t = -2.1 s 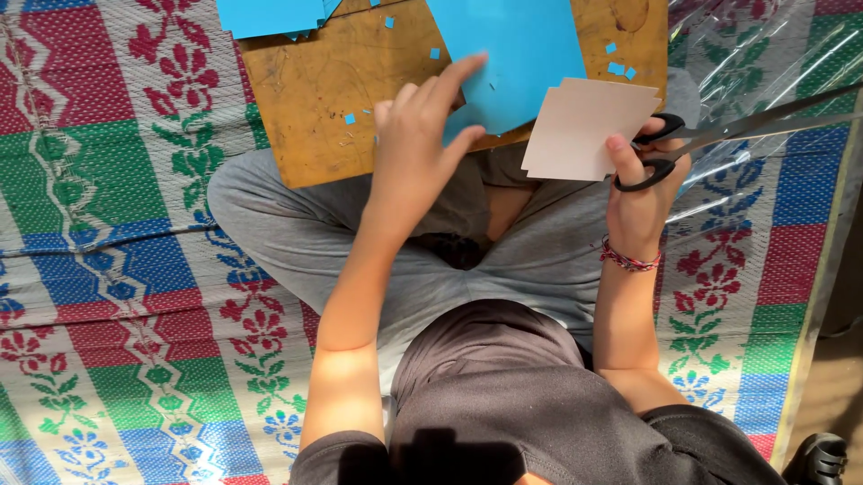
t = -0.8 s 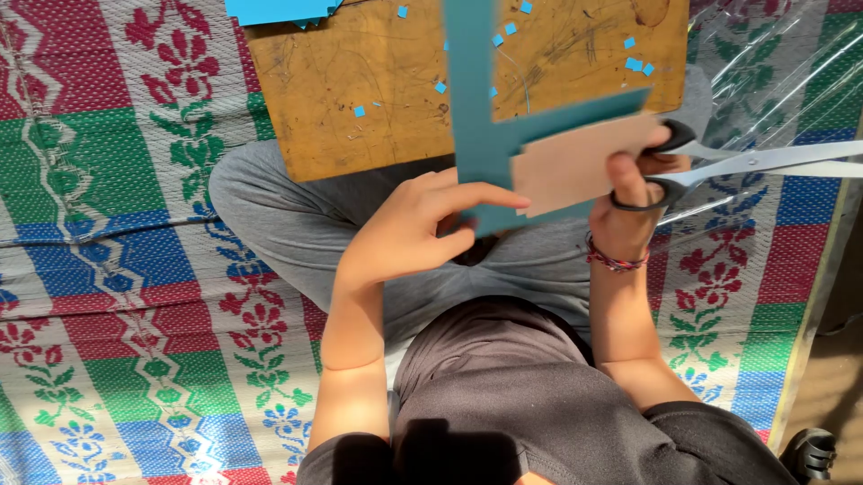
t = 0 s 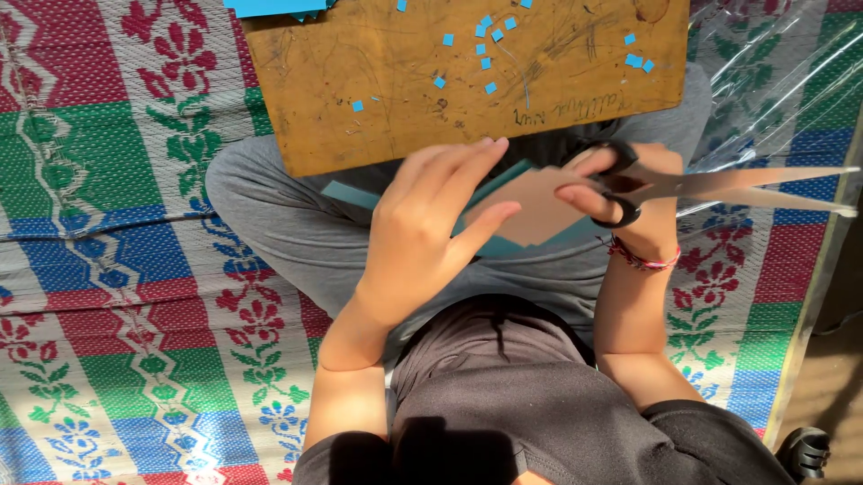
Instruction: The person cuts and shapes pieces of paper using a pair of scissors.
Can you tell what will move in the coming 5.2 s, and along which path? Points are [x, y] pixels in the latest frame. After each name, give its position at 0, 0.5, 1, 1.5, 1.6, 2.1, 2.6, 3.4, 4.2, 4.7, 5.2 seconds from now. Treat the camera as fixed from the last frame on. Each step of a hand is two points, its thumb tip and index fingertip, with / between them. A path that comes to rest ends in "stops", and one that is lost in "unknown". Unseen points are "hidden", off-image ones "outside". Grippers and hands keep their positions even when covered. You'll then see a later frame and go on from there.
black-handled scissors: [688, 186] [784, 155] [796, 166] [778, 169] [777, 166] [712, 181] [776, 132] [648, 165] [699, 135] [634, 156] [660, 155]
white notched paper template: [537, 205] [592, 192] [599, 215] [583, 194] [582, 191] [553, 232] [481, 155] [465, 139] [481, 167] [465, 132] [490, 142]
large blue paper sheet: [488, 205] [527, 171] [543, 197] [528, 185] [520, 189] [506, 233] [560, 144] [523, 71] [478, 88] [410, 75] [435, 78]
left hand: [517, 202]/[499, 145] [511, 210]/[480, 131] [531, 227]/[526, 134] [490, 188]/[493, 174] [489, 190]/[494, 176] [488, 221]/[500, 183] [432, 146]/[429, 133] [408, 150]/[404, 135] [459, 171]/[462, 181] [433, 145]/[423, 123] [492, 178]/[473, 158]
right hand: [557, 185]/[577, 181] [636, 168]/[650, 161] [648, 184]/[643, 177] [630, 170]/[642, 161] [630, 168]/[640, 160] [572, 216]/[587, 201] [704, 118]/[684, 119] [502, 149]/[573, 120] [554, 152]/[596, 118] [513, 174]/[559, 151] [538, 143]/[574, 140]

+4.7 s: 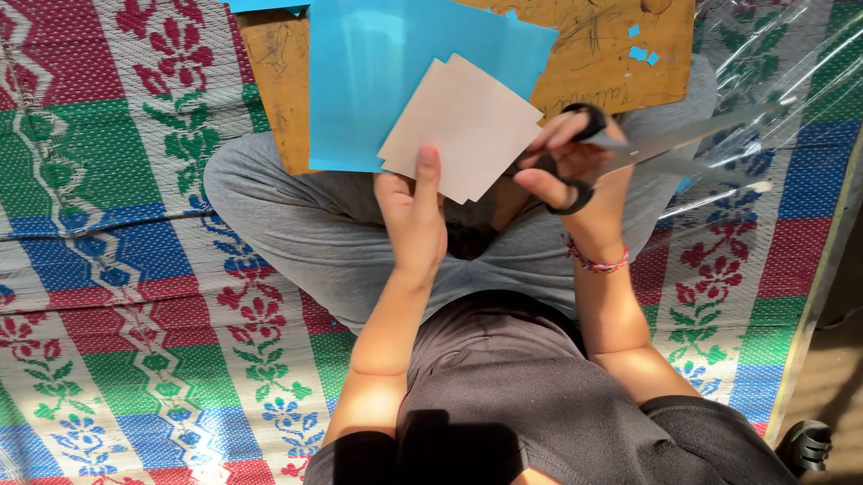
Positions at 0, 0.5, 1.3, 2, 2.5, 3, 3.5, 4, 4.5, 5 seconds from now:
black-handled scissors: [634, 152] [660, 151] [632, 162] [636, 147] [633, 149] [634, 149] [630, 154] [632, 158] [619, 169] [618, 165]
white notched paper template: [461, 128] [487, 138] [480, 146] [475, 137] [472, 136] [474, 134] [476, 134] [476, 138] [471, 141] [465, 148]
large blue paper sheet: [405, 70] [430, 73] [422, 82] [413, 80] [408, 81] [410, 79] [413, 81] [413, 84] [409, 86] [402, 95]
left hand: [429, 142]/[419, 119] [490, 175]/[470, 155] [488, 175]/[460, 143] [476, 164]/[458, 137] [475, 162]/[459, 139] [479, 162]/[463, 139] [481, 167]/[461, 143] [482, 166]/[464, 143] [475, 163]/[462, 140] [471, 160]/[460, 139]
right hand: [510, 171]/[558, 147] [536, 139]/[572, 136] [513, 162]/[550, 159] [518, 148]/[544, 152] [516, 147]/[542, 151] [518, 145]/[543, 151] [517, 148]/[544, 153] [518, 151]/[545, 156] [512, 154]/[540, 161] [509, 157]/[538, 164]

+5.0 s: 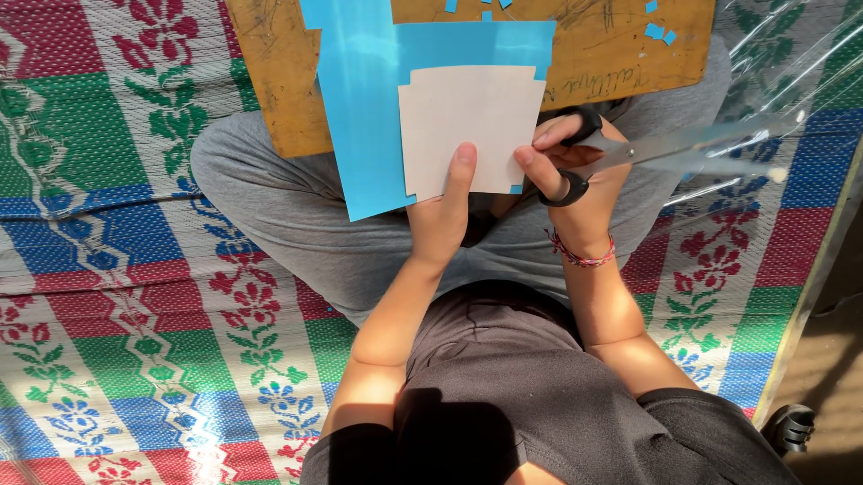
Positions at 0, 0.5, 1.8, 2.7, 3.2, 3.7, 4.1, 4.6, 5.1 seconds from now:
black-handled scissors: [630, 151] [651, 116] [650, 118] [660, 129] [671, 126] [662, 137] stops
white notched paper template: [468, 131] [470, 135] [469, 132] [478, 132] [488, 123] [485, 130] [481, 129] stops
large blue paper sheet: [401, 71] [402, 77] [403, 76] [412, 73] [422, 59] [418, 70] [414, 70] stops
left hand: [475, 144]/[463, 121] [467, 153]/[449, 117] [470, 151]/[451, 113] [470, 157]/[448, 119] [444, 155]/[427, 122] [480, 160]/[461, 120] [485, 156]/[468, 121] stops
right hand: [515, 141]/[544, 149] [529, 121]/[554, 127] [528, 116]/[553, 125] [538, 114]/[563, 125] [548, 108]/[573, 119] [542, 115]/[570, 124] [539, 116]/[566, 125] stops

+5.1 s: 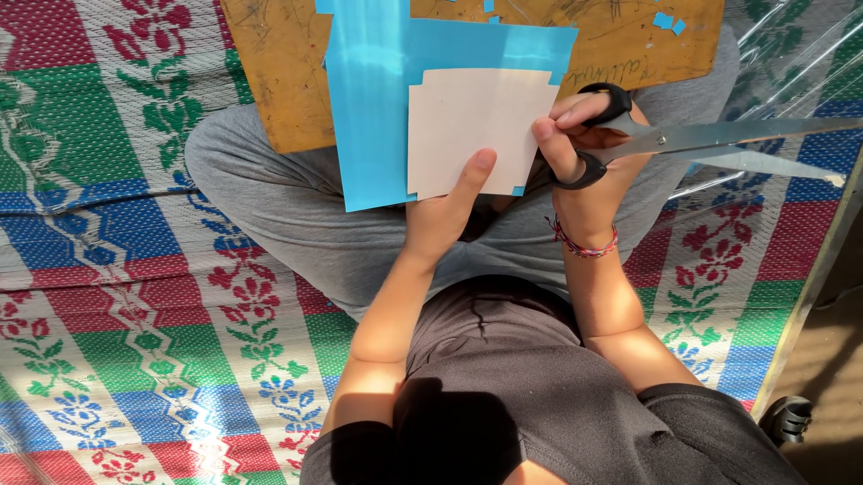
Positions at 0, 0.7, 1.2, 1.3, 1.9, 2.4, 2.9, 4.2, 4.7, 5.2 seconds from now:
right hand: [538, 116]/[566, 128] [535, 120]/[563, 131] [536, 122]/[563, 130] [535, 122]/[563, 130] [537, 123]/[563, 131] [537, 120]/[564, 131] [525, 130]/[555, 128] stops

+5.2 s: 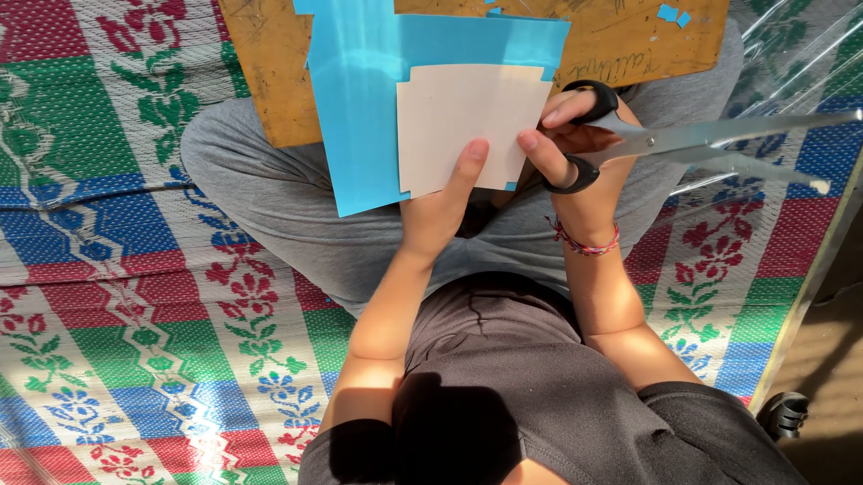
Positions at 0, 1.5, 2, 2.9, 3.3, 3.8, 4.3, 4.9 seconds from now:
black-handled scissors: [650, 141] [536, 160] [535, 163] [535, 169] [533, 166] [529, 161] stops
white notched paper template: [471, 128] [432, 151] [431, 152] [439, 158] [440, 154] [435, 152] [433, 156] [445, 157]
large blue paper sheet: [398, 69] [394, 83] [396, 80] [412, 84] [414, 80] [408, 78] [406, 82] [424, 81]
left hand: [479, 145]/[459, 107] [446, 155]/[419, 146] [451, 170]/[418, 142] [452, 165]/[425, 153] [461, 154]/[422, 149] [459, 146]/[426, 148] [454, 173]/[421, 152] [475, 162]/[430, 155]
right hand: [525, 129]/[554, 128] [539, 225]/[556, 215] [546, 225]/[567, 218] [545, 240]/[559, 224] [544, 234]/[561, 219] [539, 227]/[559, 217] [539, 224]/[568, 221] [533, 222]/[560, 220]

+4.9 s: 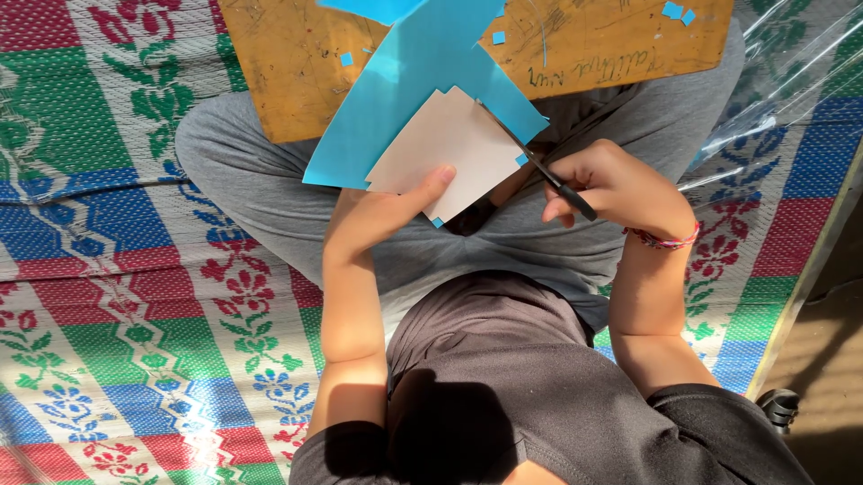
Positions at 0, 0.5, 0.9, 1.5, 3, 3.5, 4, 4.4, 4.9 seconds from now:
black-handled scissors: [526, 152] [524, 149] [526, 152] [523, 149] [634, 159] [670, 179] [537, 143] [505, 178] [504, 157]
white notched paper template: [445, 154] [455, 159] [464, 167] [464, 169] [489, 213] [476, 134] [363, 106] [387, 107] [405, 111]
large blue paper sheet: [425, 75] [440, 81] [456, 89] [455, 89] [518, 135] [568, 69] [452, 42] [488, 54] [503, 62]
left hand: [476, 159]/[430, 151] [476, 176]/[438, 145] [472, 195]/[439, 147] [472, 192]/[440, 143] [477, 233]/[480, 219] [526, 178]/[475, 127] [426, 120]/[345, 94] [433, 136]/[364, 97] [437, 134]/[393, 93]
right hand: [533, 220]/[561, 218] [530, 220]/[551, 216] [536, 222]/[555, 211] [531, 218]/[554, 214] [536, 174]/[558, 162] [527, 114]/[564, 168] [509, 242]/[498, 213] [501, 250]/[502, 229] [497, 242]/[501, 228]

